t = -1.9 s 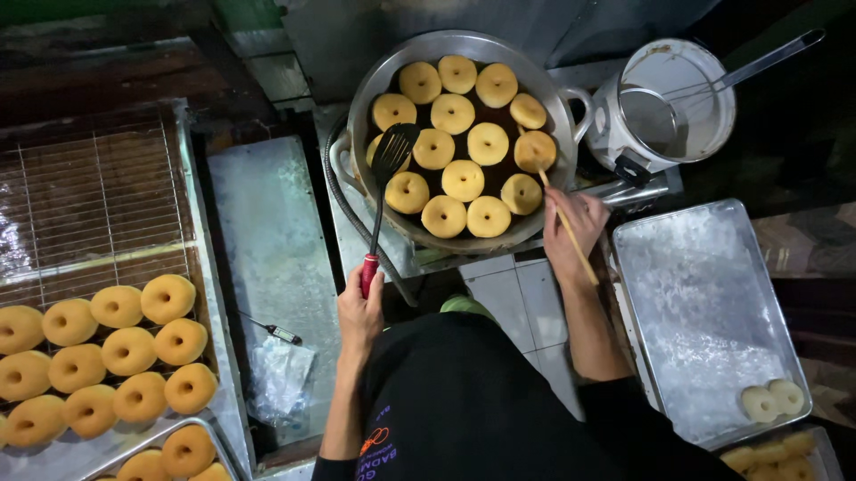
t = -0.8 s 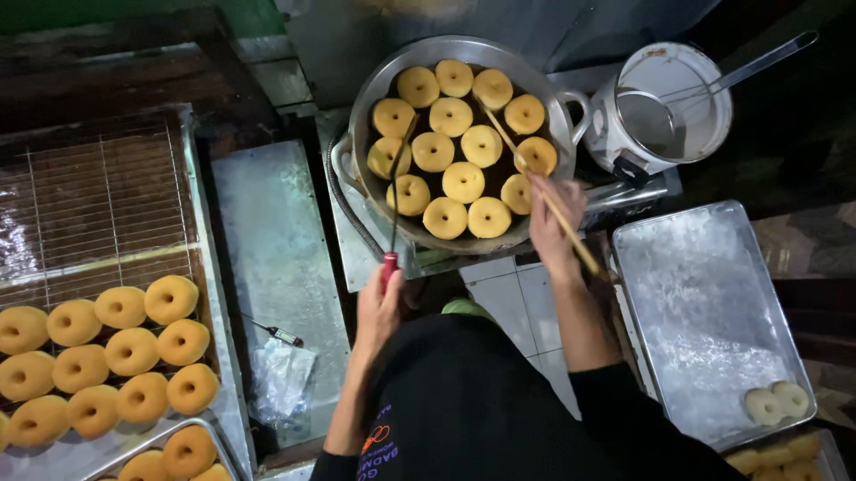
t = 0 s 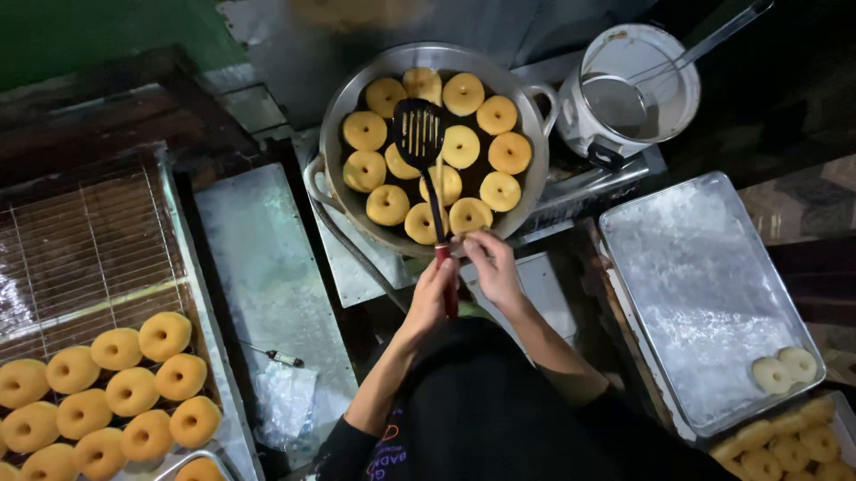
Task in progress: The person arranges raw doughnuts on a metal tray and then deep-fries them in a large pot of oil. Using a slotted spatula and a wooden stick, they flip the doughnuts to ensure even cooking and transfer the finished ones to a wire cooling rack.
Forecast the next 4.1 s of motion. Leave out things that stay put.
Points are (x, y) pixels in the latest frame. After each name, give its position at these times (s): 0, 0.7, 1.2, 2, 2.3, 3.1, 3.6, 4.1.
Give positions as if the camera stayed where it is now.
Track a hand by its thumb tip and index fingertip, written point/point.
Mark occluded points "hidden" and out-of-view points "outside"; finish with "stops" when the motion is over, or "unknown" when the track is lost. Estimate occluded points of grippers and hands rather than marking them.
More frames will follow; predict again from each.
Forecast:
black slotted spatula with red handle: (432, 198) (563, 169) (545, 174) (529, 189) (531, 181) (463, 242) (431, 242) (184, 294)
thin wooden stick: (441, 207) (468, 201) (462, 207) (478, 194) (461, 186) (412, 278) (341, 304) (72, 430)
golden ring doughnut: (510, 152) (510, 152) (510, 152) (499, 142) (504, 143) (417, 227) (375, 227) (127, 298)
left hand: (449, 260)/(456, 272) (445, 287)/(445, 254) (432, 301)/(437, 262) (451, 291)/(453, 254) (461, 294)/(453, 259) (455, 358)/(434, 330) (401, 376)/(374, 354) (190, 451)/(155, 448)
right hand: (463, 237)/(458, 232) (562, 225)/(569, 222) (553, 229)/(559, 211) (550, 220)/(542, 213) (553, 216)/(546, 206) (502, 264)/(491, 248) (477, 256)/(461, 247) (228, 287)/(224, 288)

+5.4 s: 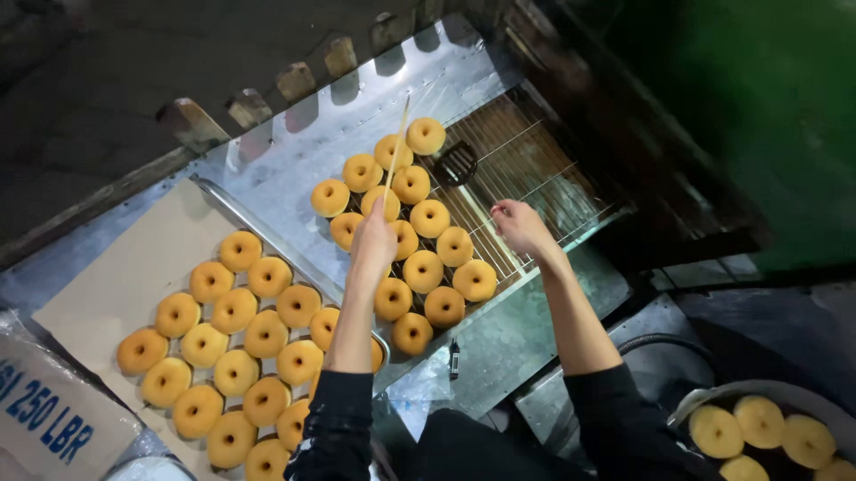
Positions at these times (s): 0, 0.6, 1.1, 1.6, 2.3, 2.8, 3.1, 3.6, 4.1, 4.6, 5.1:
black slotted spatula with red handle: (476, 187) outside outside outside outside outside outside (596, 368) (511, 247) (492, 221) (561, 248)
thin wooden stick: (396, 154) (709, 427) outside outside outside outside (638, 456) (477, 326) (403, 274) (396, 272) (470, 279)
golden ring doughnut: outside outside outside outside outside outside outside (562, 308) (452, 184) (444, 169) (443, 163)
left hand: (383, 229)/(383, 197) outside/(632, 451) outside outside outside outside outside (454, 423)/(455, 387) (399, 371)/(392, 337) (395, 370)/(389, 336) (446, 377)/(445, 343)
right hand: (493, 216)/(490, 213) outside outside outside outside outside outside (613, 431)/(605, 406) (528, 282)/(522, 269) (511, 256)/(505, 245) (575, 305)/(573, 286)

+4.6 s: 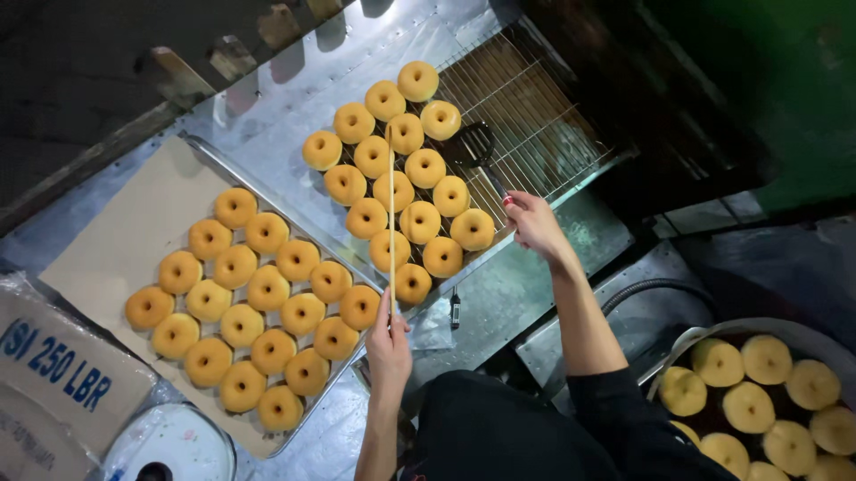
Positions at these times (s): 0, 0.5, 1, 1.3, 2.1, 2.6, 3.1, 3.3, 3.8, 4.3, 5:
black slotted spatula with red handle: (490, 171) (560, 196) outside outside outside outside outside (686, 450) (525, 226) (525, 195) (852, 437)
thin wooden stick: (392, 224) (466, 228) (783, 466) outside outside (721, 459) (654, 387) (607, 335) (432, 246) (404, 231) (689, 336)
golden ring doughnut: outside outside outside outside outside (696, 409) (674, 420) (663, 378) (497, 175) (467, 147) (456, 144)
left hand: (394, 320)/(387, 288) (444, 325)/(443, 293) outside/(703, 471) outside outside outside (583, 465)/(597, 432) (544, 417)/(555, 385) (418, 344)/(416, 311) (398, 330)/(393, 297) (601, 403)/(619, 374)
right hand: (509, 206)/(503, 196) (574, 252)/(572, 235) outside outside outside outside outside outside (546, 268)/(542, 254) (534, 235)/(532, 222) outside/(831, 463)

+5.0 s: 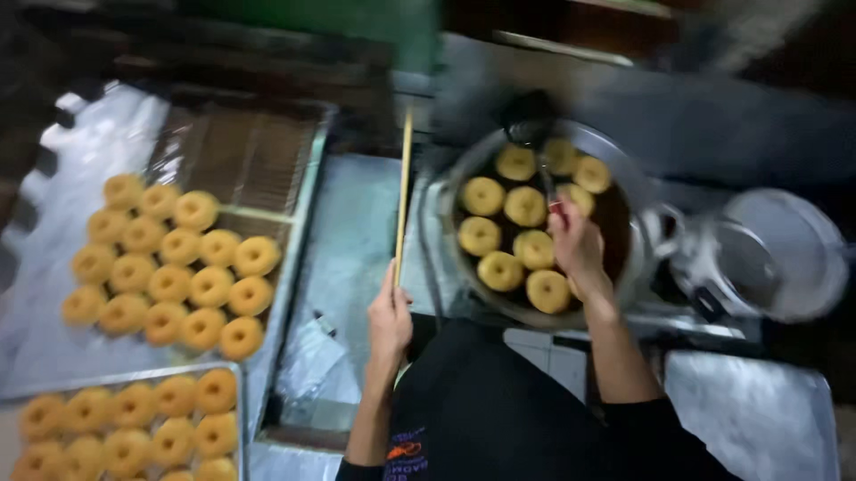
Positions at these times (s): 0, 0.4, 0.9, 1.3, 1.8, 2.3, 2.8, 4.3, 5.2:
black slotted spatula with red handle: (544, 171) (633, 197) (610, 226) (610, 223) (515, 268) (492, 271) (296, 239) (563, 196) (519, 265)
thin wooden stick: (403, 200) (550, 227) (561, 237) (539, 221) (454, 214) (378, 211) (214, 295) (500, 220) (438, 200)
golden ring doughnut: (593, 174) (593, 174) (593, 174) (593, 170) (481, 228) (451, 238) (251, 221) (229, 219) (229, 219)
golden ring doughnut: (559, 156) (559, 156) (559, 156) (559, 156) (559, 156) (559, 156) (559, 156) (532, 163) (478, 247)
left hand: (397, 293)/(392, 264) (515, 293)/(523, 264) (534, 303)/(536, 272) (517, 309)/(516, 271) (451, 315)/(446, 283) (387, 313)/(378, 284) (266, 372)/(245, 349) (480, 291)/(483, 258) (444, 304)/(435, 272)
right hand: (552, 217)/(555, 196) (638, 240)/(642, 222) (622, 254)/(618, 243) (621, 258)/(616, 244) (545, 302)/(537, 284) (527, 312)/(517, 293) (333, 259)/(324, 251) (578, 225)/(574, 215) (556, 309)/(545, 291)

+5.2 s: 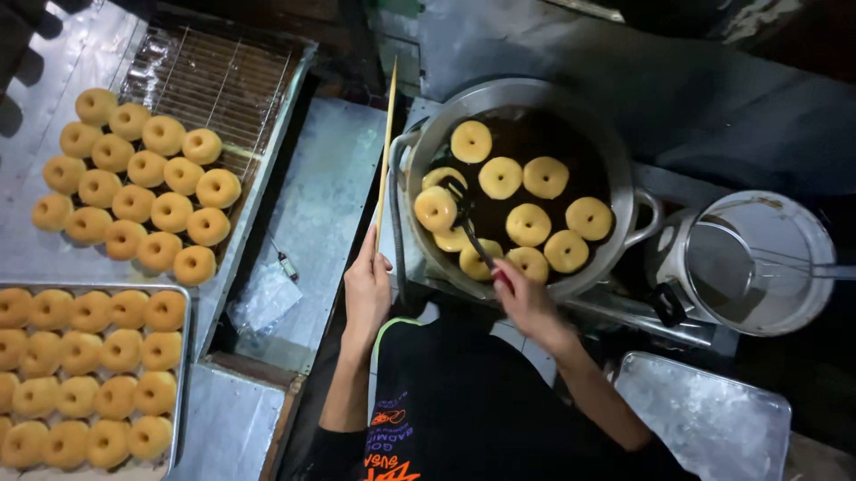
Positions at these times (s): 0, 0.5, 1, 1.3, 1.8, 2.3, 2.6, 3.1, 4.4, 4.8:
black slotted spatula with red handle: (471, 232) (436, 235) (274, 180) (277, 171) (282, 162) (519, 186) (496, 204) (462, 220) (170, 83) (141, 67)
thin wooden stick: (385, 150) (308, 157) (149, 210) (138, 203) (195, 166) (392, 164) (411, 180) (390, 185) (20, 76) (15, 83)
golden ring doughnut: (435, 208) (402, 201) (242, 160) stops
golden ring doughnut: (471, 140) (471, 140) (471, 140) (471, 140) (471, 140) (471, 140) (464, 165) (432, 190) (133, 80) (113, 72)
left hand: (378, 259)/(374, 225) (312, 260)/(306, 229) (192, 292)/(176, 269) (179, 286)/(162, 261) (224, 263)/(213, 236) (355, 260)/(361, 230) (380, 275)/(384, 243) (375, 279)/(375, 251) (46, 147)/(49, 128) (42, 151)/(44, 132)
right hand: (498, 283)/(494, 263) (468, 279)/(463, 259) (305, 201)/(303, 195) (305, 194)/(309, 185) (325, 192)/(322, 178) (520, 232)/(530, 221) (510, 236)/(511, 223) (487, 266)/(484, 247) (199, 104)/(205, 100) (169, 88)/(176, 86)

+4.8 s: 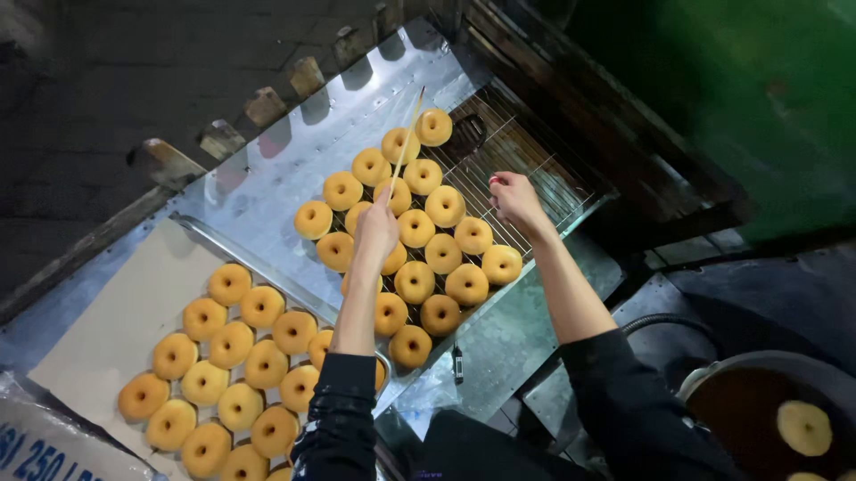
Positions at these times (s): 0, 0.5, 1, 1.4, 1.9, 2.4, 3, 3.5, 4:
black slotted spatula with red handle: (479, 154) (486, 151) (807, 448) outside outside outside (564, 285) (526, 219) (520, 225)
thin wooden stick: (405, 144) (427, 160) (649, 382) outside outside outside (464, 309) (409, 294) (430, 308)
golden ring doughnut: (695, 454) (695, 454) (695, 454) (695, 454) (679, 458) (678, 464) (530, 223) (476, 165) (459, 153)
left hand: (388, 212)/(391, 187) (412, 239)/(413, 206) (568, 470)/(583, 435) outside outside outside (442, 411)/(441, 375) (402, 391)/(393, 357) (421, 410)/(414, 373)
right hand: (493, 185)/(491, 179) (508, 183)/(504, 177) outside outside outside outside (577, 324)/(572, 311) (537, 256)/(534, 243) (543, 270)/(536, 252)

